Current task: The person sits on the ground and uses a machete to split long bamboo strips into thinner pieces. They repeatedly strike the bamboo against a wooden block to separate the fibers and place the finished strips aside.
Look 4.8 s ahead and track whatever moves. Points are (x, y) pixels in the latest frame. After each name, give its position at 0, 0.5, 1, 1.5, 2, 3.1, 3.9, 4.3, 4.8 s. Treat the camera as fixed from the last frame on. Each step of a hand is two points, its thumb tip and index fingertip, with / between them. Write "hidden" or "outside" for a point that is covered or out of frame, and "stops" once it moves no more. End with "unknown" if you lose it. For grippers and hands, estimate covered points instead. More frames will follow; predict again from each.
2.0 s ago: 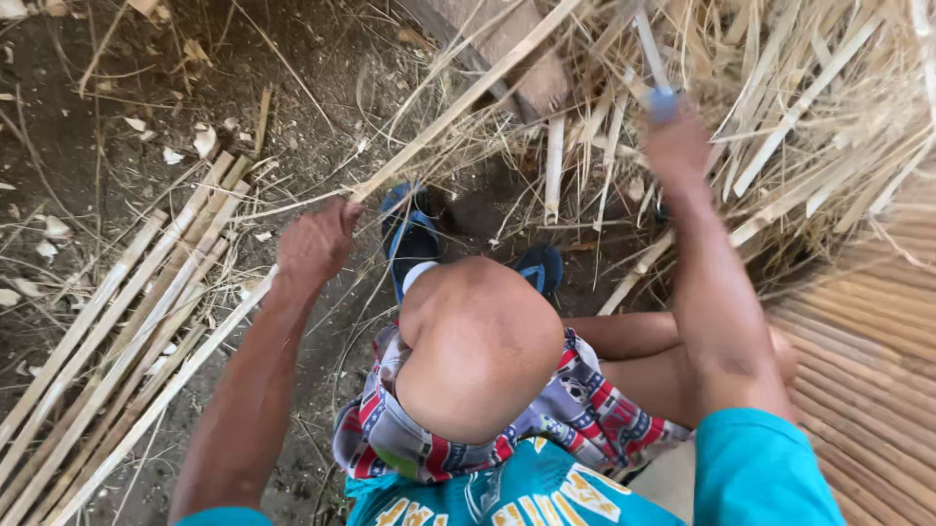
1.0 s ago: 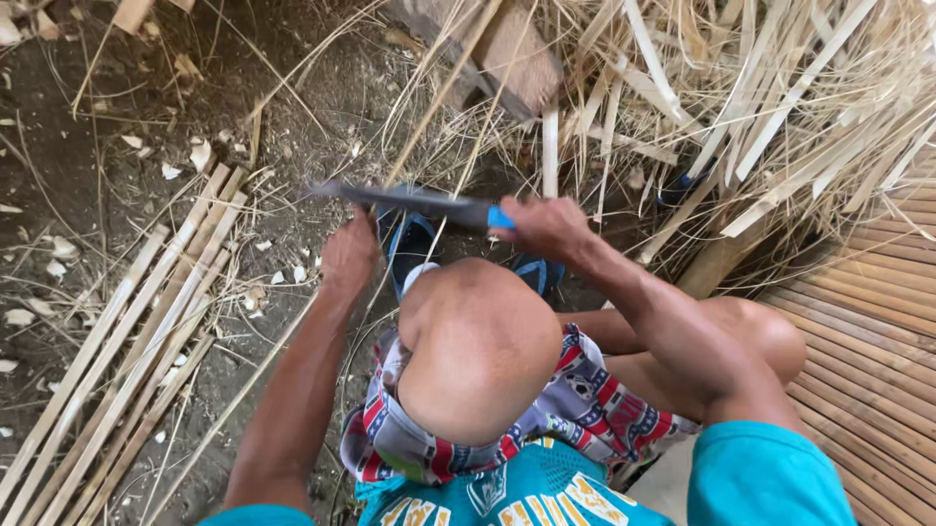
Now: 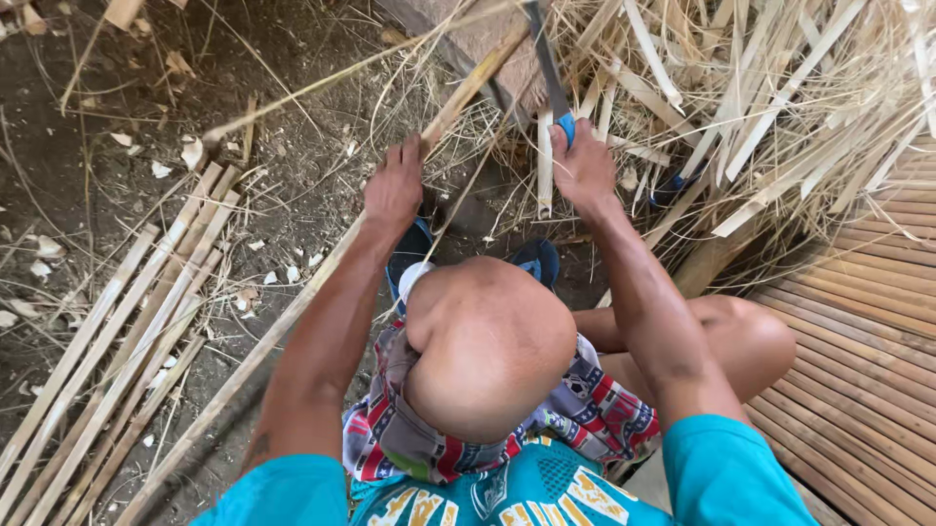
machete with blue handle: (550, 70) (476, 75) (476, 98) (403, 164) (563, 54) (577, 46) (566, 19) (490, 51) (427, 109)
long thin bamboo strip: (366, 219) (341, 252) (342, 249) (352, 236) (337, 240) (365, 214) (364, 227) (324, 233) (340, 234)
left hand: (419, 165)/(411, 139) (356, 244)/(349, 237) (356, 235)/(352, 255) (386, 209)/(370, 209) (363, 217)/(352, 211) (406, 166)/(399, 153) (415, 169)/(399, 165) (349, 212)/(338, 204) (395, 165)/(394, 165)
right hand: (553, 127)/(574, 136) (560, 153)/(559, 144) (545, 158)/(564, 159) (487, 206)/(512, 198) (576, 110)/(596, 120) (595, 111)/(616, 124) (573, 64)/(582, 79) (524, 121)/(547, 120) (501, 187)/(521, 183)

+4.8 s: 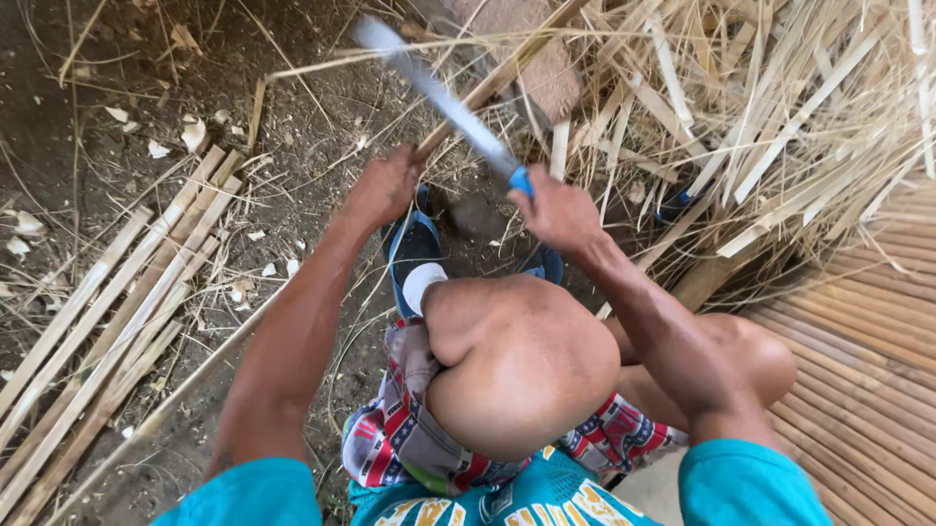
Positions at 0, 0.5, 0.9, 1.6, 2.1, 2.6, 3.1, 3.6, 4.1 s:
machete with blue handle: (450, 108) (441, 150) (472, 135) (612, 59) (449, 134) (578, 79) (608, 49) (500, 118) (527, 117)
long thin bamboo strip: (351, 226) (348, 246) (338, 243) (350, 244) (365, 237) (364, 223) (375, 244) (370, 241) (347, 254)
left hand: (413, 161)/(410, 162) (376, 205)/(379, 190) (377, 211)/(366, 205) (386, 220)/(377, 216) (385, 208)/(386, 196) (448, 158)/(436, 112) (390, 235)/(397, 242) (384, 231)/(377, 239) (361, 245)/(356, 244)
right hand: (518, 192)/(536, 190) (519, 216)/(545, 203) (571, 174)/(592, 175) (610, 123)/(634, 130) (522, 207)/(546, 197) (587, 150)/(606, 158) (614, 116)/(631, 117) (557, 173)/(581, 167) (584, 187)/(597, 169)

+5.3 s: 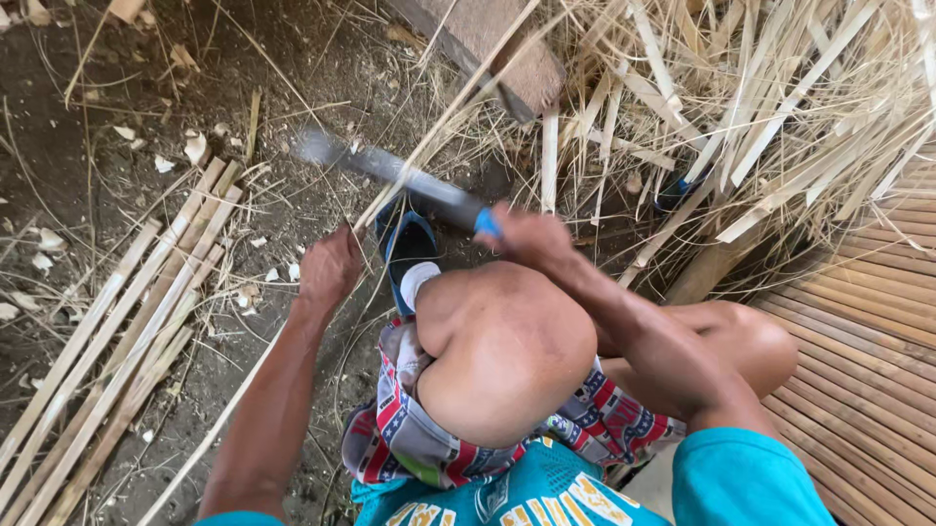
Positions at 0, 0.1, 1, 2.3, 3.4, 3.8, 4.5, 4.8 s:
machete with blue handle: (402, 178) (413, 184) (655, 18) (370, 145) (397, 31) (424, 9) (473, 49) (538, 96)
long thin bamboo strip: (339, 256) (339, 255) (317, 247) (194, 381) (156, 400) stops
left hand: (351, 233)/(346, 236) (353, 233)/(345, 237) (353, 207)/(348, 186) (281, 291)/(276, 276) (298, 115)/(266, 90) (253, 8)/outside outside (493, 82)/(488, 70)
right hand: (490, 229)/(515, 213) (495, 233)/(513, 205) (640, 90)/(657, 78) (446, 192)/(455, 174) (445, 129)/(467, 124) (452, 112)/(473, 121) (496, 161)/(514, 167) (534, 175)/(540, 183)

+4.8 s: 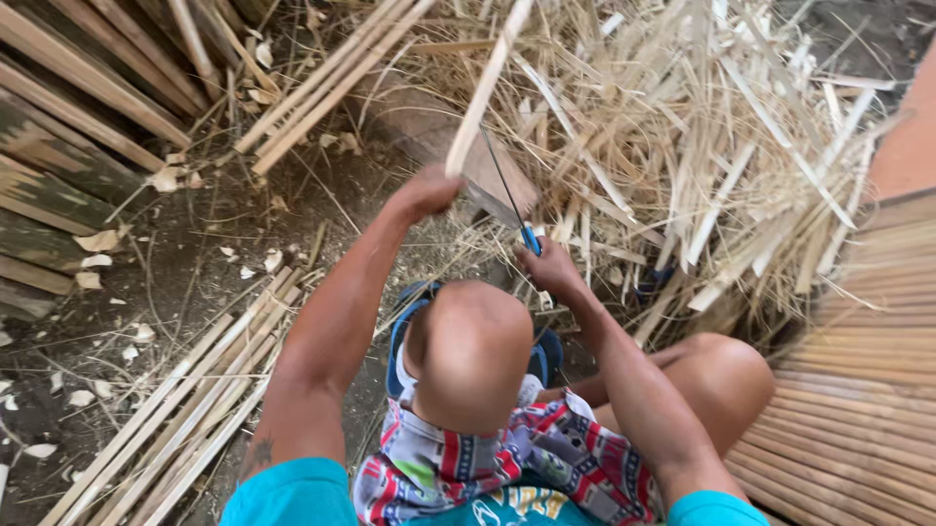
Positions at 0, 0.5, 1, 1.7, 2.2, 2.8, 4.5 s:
machete with blue handle: (510, 193) (602, 178) (581, 156) (566, 158) (561, 144) (568, 159) (603, 250)
long wide bamboo strip: (486, 85) (483, 115) (443, 153) (452, 156) (494, 99) (424, 172) (424, 172)
left hand: (469, 174)/(467, 171) (454, 215)/(450, 208) (372, 249)/(369, 259) (502, 110)/(522, 75) (478, 138)/(484, 133) (486, 193)/(483, 198) unknown
right hand: (516, 247)/(524, 256) (583, 216)/(584, 228) (566, 215)/(563, 226) (554, 222)/(550, 223) (553, 217)/(547, 218) (561, 244)/(566, 233) (594, 288)/(593, 301)

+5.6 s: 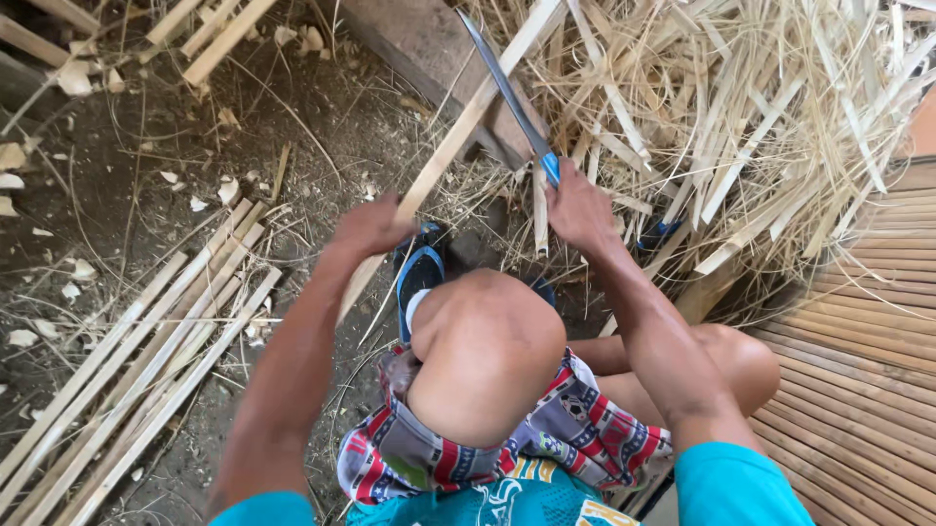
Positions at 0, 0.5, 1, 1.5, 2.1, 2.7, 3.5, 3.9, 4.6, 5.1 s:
machete with blue handle: (509, 96) (383, 196) (454, 108) (447, 108) (450, 97) (497, 109) (457, 102) (472, 96) (479, 101) (456, 80)
long wide bamboo strip: (446, 153) (420, 194) (407, 233) (392, 247) (382, 273) (372, 283) (360, 262) (357, 277) (372, 278) (359, 262)
left hand: (417, 230)/(399, 194) (408, 238)/(384, 232) (403, 265)/(374, 254) (402, 262)/(378, 257) (384, 284)/(362, 275) (372, 298)/(348, 290) (372, 272)/(356, 273) (368, 276)/(362, 275) (351, 315)/(338, 304) (390, 256)/(370, 246)
right hand: (545, 184)/(562, 172) (486, 199)/(497, 176) (513, 157)/(539, 149) (497, 177)/(518, 168) (512, 149)/(534, 145) (521, 158)/(540, 158) (509, 156)/(534, 161) (515, 163)/(529, 159) (526, 140)/(551, 136) (503, 165)/(529, 159)

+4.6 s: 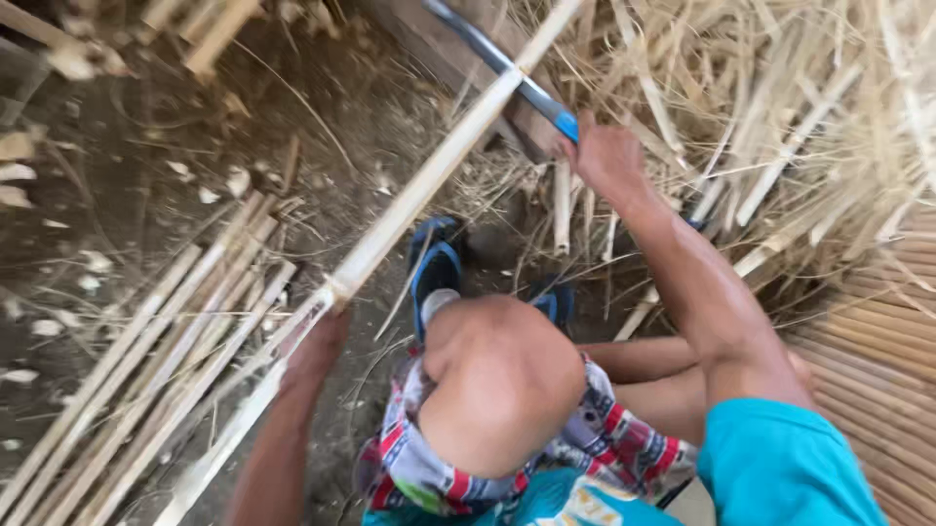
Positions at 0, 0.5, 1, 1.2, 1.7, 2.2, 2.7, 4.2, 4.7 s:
machete with blue handle: (505, 70) (483, 44) (508, 54) (522, 69) (512, 71) (402, 211) (540, 68) (417, 147) (581, 71)
long wide bamboo strip: (373, 251) (362, 236) (366, 248) (373, 241) (399, 219) (396, 248) (381, 255) (395, 248) (409, 234)
left hand: (350, 291)/(338, 277) (396, 234)/(375, 221) (344, 306)/(317, 298) (410, 239)/(393, 211) (443, 205)/(414, 191) (383, 268)/(370, 267) (363, 295)/(346, 288) (383, 280)/(361, 272) (431, 235)/(396, 187)
right hand: (552, 120)/(579, 117) (526, 146)/(553, 140) (554, 130)/(583, 123) (549, 145)/(576, 122) (537, 161)/(562, 134) (508, 199)/(525, 186) (565, 128)/(583, 121) (518, 185)/(539, 175) (591, 124)/(620, 121)

